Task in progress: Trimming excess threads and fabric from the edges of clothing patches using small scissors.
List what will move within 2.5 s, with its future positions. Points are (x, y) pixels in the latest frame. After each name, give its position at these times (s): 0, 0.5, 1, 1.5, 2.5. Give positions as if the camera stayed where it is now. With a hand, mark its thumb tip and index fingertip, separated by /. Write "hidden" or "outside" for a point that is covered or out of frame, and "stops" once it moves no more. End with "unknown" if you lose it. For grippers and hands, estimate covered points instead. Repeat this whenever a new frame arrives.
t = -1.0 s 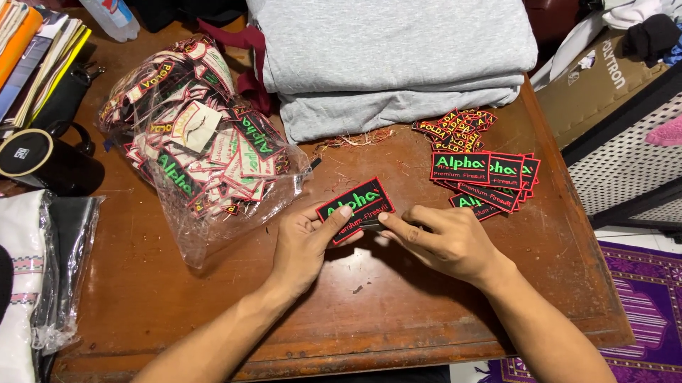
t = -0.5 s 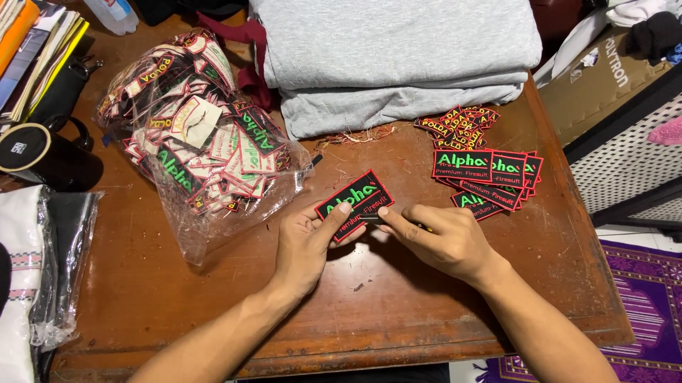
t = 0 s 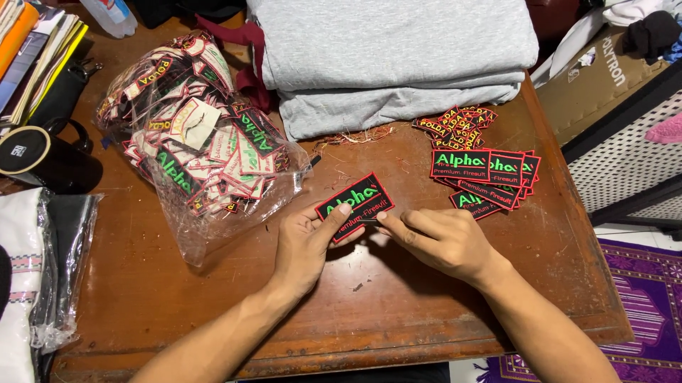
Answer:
small black thread scissors: (388, 223) (373, 254) (385, 227) stops
right hand: (396, 230)/(385, 220) (383, 256)/(369, 249) (391, 234)/(377, 220) (392, 237)/(379, 226) (393, 236)/(379, 229)

